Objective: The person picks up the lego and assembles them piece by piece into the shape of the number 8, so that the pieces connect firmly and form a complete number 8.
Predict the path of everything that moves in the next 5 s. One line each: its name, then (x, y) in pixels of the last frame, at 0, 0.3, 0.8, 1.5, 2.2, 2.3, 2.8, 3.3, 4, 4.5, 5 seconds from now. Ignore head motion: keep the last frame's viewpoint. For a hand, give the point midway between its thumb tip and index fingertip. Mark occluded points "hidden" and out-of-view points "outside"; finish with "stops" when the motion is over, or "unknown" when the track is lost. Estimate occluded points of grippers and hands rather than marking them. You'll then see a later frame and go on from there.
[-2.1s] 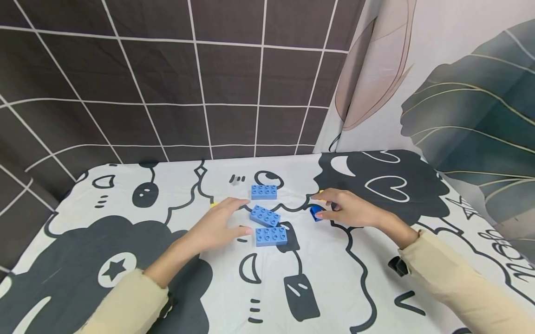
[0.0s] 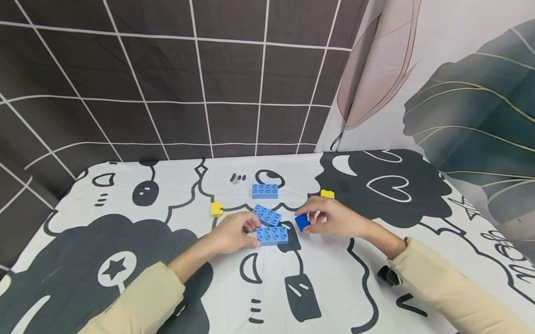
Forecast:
small dark blue brick: (303, 222) (293, 225) (286, 228) stops
small red brick: (219, 238) (219, 238) (219, 238) (219, 238) (219, 238) (219, 238) (219, 238) (219, 238) (219, 233) (219, 233) (231, 225)
right hand: (305, 224) (295, 229) (285, 232) stops

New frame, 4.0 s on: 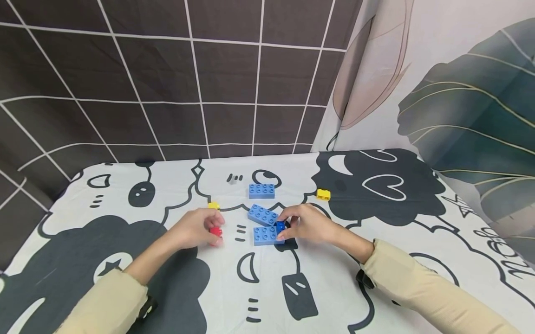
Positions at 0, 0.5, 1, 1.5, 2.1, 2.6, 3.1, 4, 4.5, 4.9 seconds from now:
small red brick: (216, 233) (216, 233) (227, 225) (250, 226) (257, 229) stops
left hand: (225, 235) (223, 238) (234, 228) (254, 226) (261, 230) stops
right hand: (280, 233) (281, 233) (281, 233) (281, 233) (281, 233) (281, 233) (281, 233) (281, 233) (284, 219) (282, 215)

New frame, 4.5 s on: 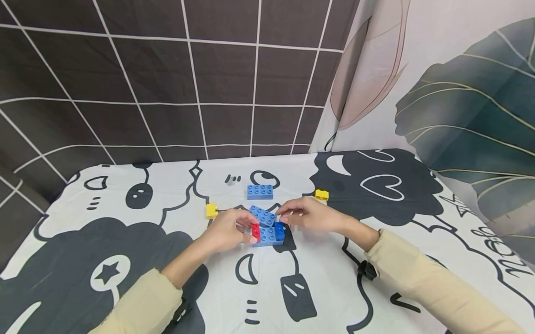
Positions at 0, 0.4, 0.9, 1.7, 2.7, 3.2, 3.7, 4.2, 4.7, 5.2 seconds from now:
long light blue brick: (262, 216) (262, 216) (267, 215) (271, 214) (275, 215) (267, 223) stops

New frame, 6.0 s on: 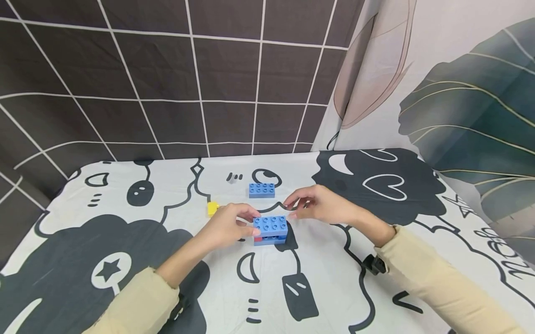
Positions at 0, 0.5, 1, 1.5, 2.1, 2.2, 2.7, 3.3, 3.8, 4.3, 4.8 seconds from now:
small yellow brick: (324, 195) (324, 195) (323, 195) (316, 201) (313, 202) (313, 203) (313, 204) (312, 204) (312, 203) (301, 207) (290, 214)
right hand: (292, 213) (313, 192) (328, 189) (324, 197) (319, 204) (319, 204) (319, 206) (319, 206) (318, 205) (307, 208) (295, 216)

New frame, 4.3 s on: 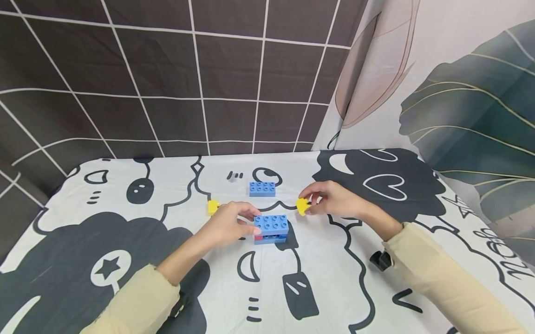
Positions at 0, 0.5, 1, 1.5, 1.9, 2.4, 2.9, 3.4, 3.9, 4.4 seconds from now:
small yellow brick: (303, 206) (292, 213) (287, 217) stops
left hand: (263, 225) (264, 225) (264, 225) (263, 225) (263, 225) (264, 224) (240, 201) (220, 201) (218, 206) (222, 208)
right hand: (307, 207) (296, 215) (289, 219) stops

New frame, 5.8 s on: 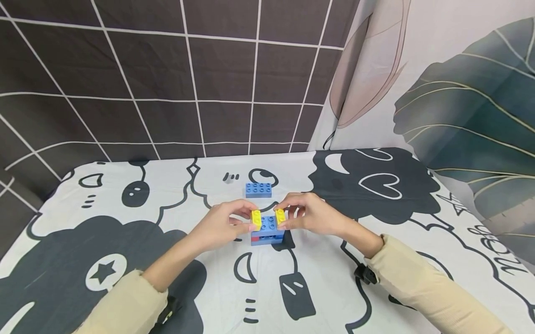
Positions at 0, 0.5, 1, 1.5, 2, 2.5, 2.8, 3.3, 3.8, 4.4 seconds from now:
right hand: (281, 221) (281, 221) (281, 222) (281, 221) (281, 221) (283, 212) (286, 201) (279, 196) (272, 188) (270, 192)

